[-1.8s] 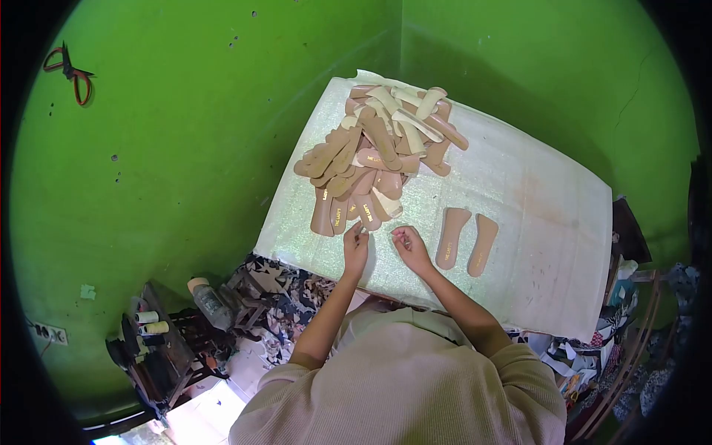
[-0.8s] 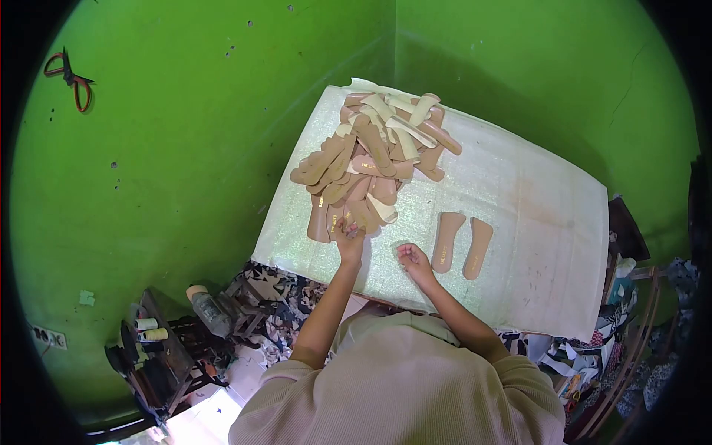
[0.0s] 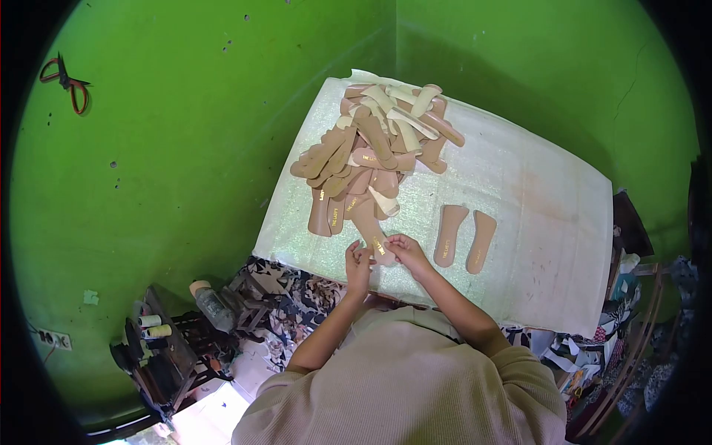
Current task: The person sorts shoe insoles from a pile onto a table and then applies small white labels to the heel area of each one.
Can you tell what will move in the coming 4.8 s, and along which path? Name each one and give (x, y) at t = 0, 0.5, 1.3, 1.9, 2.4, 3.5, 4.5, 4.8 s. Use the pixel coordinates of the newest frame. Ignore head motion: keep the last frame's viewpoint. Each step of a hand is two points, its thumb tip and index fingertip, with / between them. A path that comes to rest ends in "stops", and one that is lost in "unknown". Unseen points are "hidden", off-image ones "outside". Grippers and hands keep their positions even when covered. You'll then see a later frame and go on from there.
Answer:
tan insole with gold lettering: (370, 230) (423, 235) (450, 235) (449, 234) (450, 233) (451, 233) (451, 226) (451, 226)
left hand: (371, 248)/(359, 241) (414, 226)/(413, 224) (445, 224)/(440, 216) (445, 223)/(440, 216) (447, 223)/(440, 217) (448, 222)/(447, 217) (369, 175)/(364, 165) (370, 168)/(368, 162)
right hand: (385, 244)/(385, 242) (434, 254)/(434, 251) (454, 258)/(460, 251) (452, 257)/(459, 248) (455, 256)/(461, 248) (455, 257)/(456, 248) (404, 213)/(402, 200) (404, 184)/(406, 169)

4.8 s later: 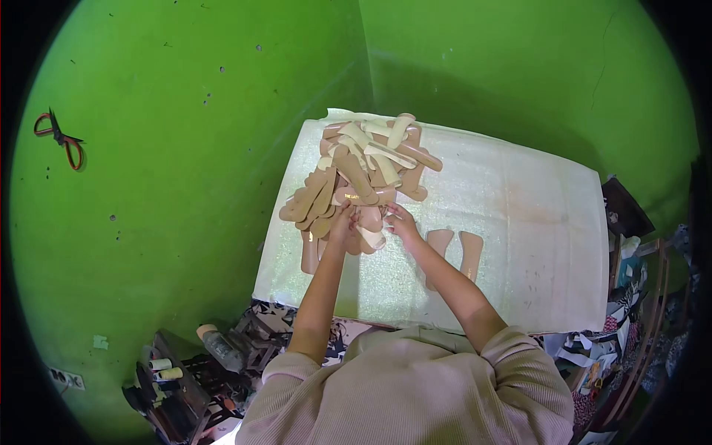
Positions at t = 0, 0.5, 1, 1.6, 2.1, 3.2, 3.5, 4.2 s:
tan insole with gold lettering: (364, 197) (363, 197) (367, 220) (387, 223) (469, 246) (470, 263) stops
left hand: (352, 206)/(350, 200) (349, 204)/(353, 204) (365, 233)/(368, 226) (379, 257)/(374, 243) (436, 268)/(435, 242) (449, 275)/(465, 253) (448, 275)/(465, 253) (448, 277)/(467, 266)
right hand: (385, 217)/(387, 202) (389, 209)/(386, 201) (388, 221)/(390, 222) (392, 225)/(394, 226) (477, 248)/(477, 248) (478, 263)/(479, 261) stops

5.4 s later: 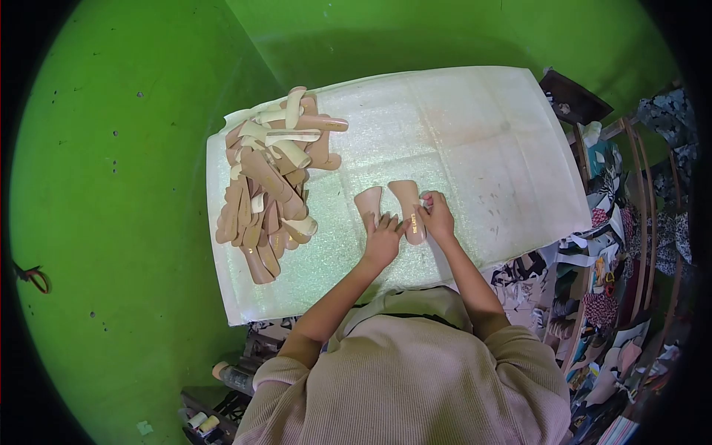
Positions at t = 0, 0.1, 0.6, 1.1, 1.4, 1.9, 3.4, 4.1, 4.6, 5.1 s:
tan insole with gold lettering: hidden hidden hidden (267, 221) (269, 221) (270, 225) (367, 224) stops
left hand: (393, 234)/(408, 218) (392, 234)/(406, 217) (352, 230)/(349, 229) (298, 228)/(293, 229) (288, 220)/(286, 224) (270, 232)/(269, 233) (331, 224)/(316, 196) (362, 250)/(354, 226) (362, 251)/(367, 232) (361, 252)/(370, 236)
right hand: (418, 206)/(425, 198) (418, 204)/(425, 196) (373, 207)/(373, 199) (324, 226)/(323, 220) (323, 243)/(321, 237) (328, 243)/(326, 238) (376, 213)/(376, 213) (379, 209)/(383, 210) stops

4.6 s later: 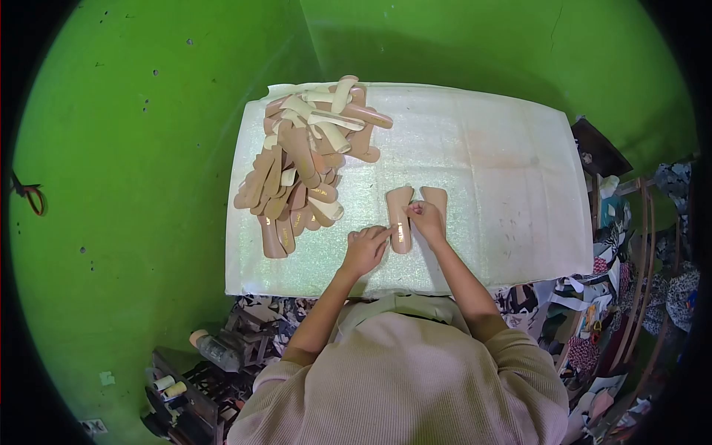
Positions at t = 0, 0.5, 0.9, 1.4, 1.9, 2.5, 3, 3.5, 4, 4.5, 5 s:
tan insole with gold lettering: (320, 214) (320, 214) (320, 214) (320, 214) (320, 214) (318, 214) (323, 222) (368, 233) (429, 214) (438, 218) (437, 219)
left hand: (385, 246)/(395, 228) (384, 246)/(396, 233) (385, 246)/(396, 232) (365, 236)/(361, 216) (321, 224)/(317, 227) (316, 221)/(314, 224) (317, 238)/(318, 240) (361, 266)/(360, 266) (411, 248)/(408, 240) (418, 243)/(427, 217) (416, 243)/(432, 221)
right hand: (405, 208)/(409, 210) (405, 208)/(412, 210) (405, 209)/(415, 211) (377, 208)/(380, 205) (348, 222)/(350, 221) (344, 235)/(327, 221) (345, 230)/(339, 217) (370, 225)/(373, 224) (435, 219)/(436, 217) (447, 219)/(452, 212) (446, 220)/(453, 208)

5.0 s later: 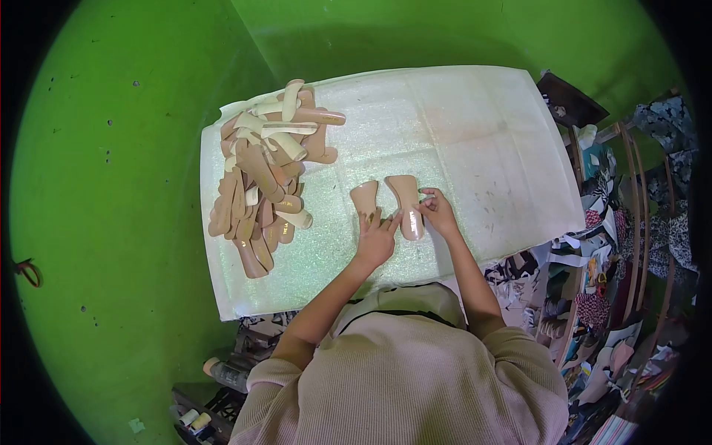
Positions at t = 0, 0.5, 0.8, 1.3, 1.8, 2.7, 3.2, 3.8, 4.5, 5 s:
left hand: (389, 236)/(401, 210) (390, 238)/(406, 218) (389, 238)/(406, 220) (390, 237)/(405, 219) (390, 237)/(404, 216) (317, 242)/(298, 224) (305, 242)/(287, 224) (301, 242)/(290, 226) (294, 242)/(281, 229) (303, 235)/(280, 228)
right hand: (416, 206)/(422, 192) (414, 205)/(420, 193) (414, 207)/(421, 194) (414, 206)/(420, 194) (413, 207)/(419, 191) (332, 225)/(331, 210) (311, 216)/(310, 204) (293, 205)/(297, 193) (302, 216)/(305, 201) (312, 222)/(313, 215)

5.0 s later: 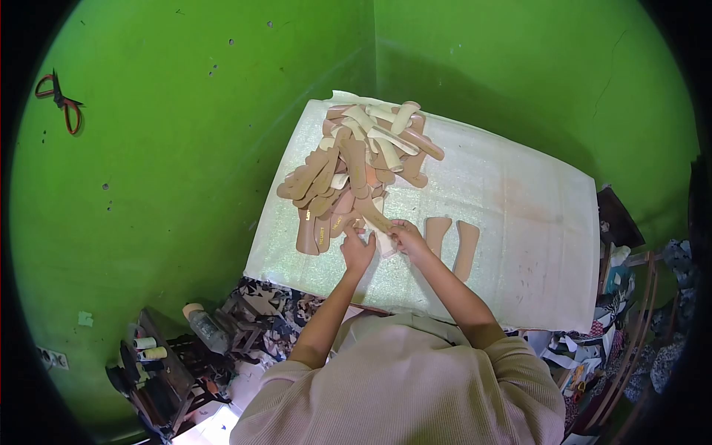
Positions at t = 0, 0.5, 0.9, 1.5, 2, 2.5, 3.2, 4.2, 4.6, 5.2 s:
tan insole with gold lettering: (375, 216) (380, 213) (399, 195) (428, 213) (439, 242) stops
tan insole with cream underside: (383, 237) (377, 237) (363, 210) (372, 216) (370, 229) stops
left hand: (372, 236)/(354, 220) (373, 233)/(355, 223) (353, 224)/(344, 211) (396, 235)/(391, 221) (410, 260)/(419, 228) (410, 263)/(426, 234) (411, 263)/(435, 244) (416, 260)/(435, 245) (414, 262)/(434, 244) (370, 247)/(350, 222)
right hand: (388, 228)/(389, 223) (400, 224)/(399, 227) (414, 220)/(414, 224) (432, 243)/(434, 237) (441, 270)/(442, 266) (437, 272)/(440, 266) (435, 271)/(436, 267) (440, 280)/(448, 265) (433, 285)/(440, 268) (407, 264)/(412, 247)

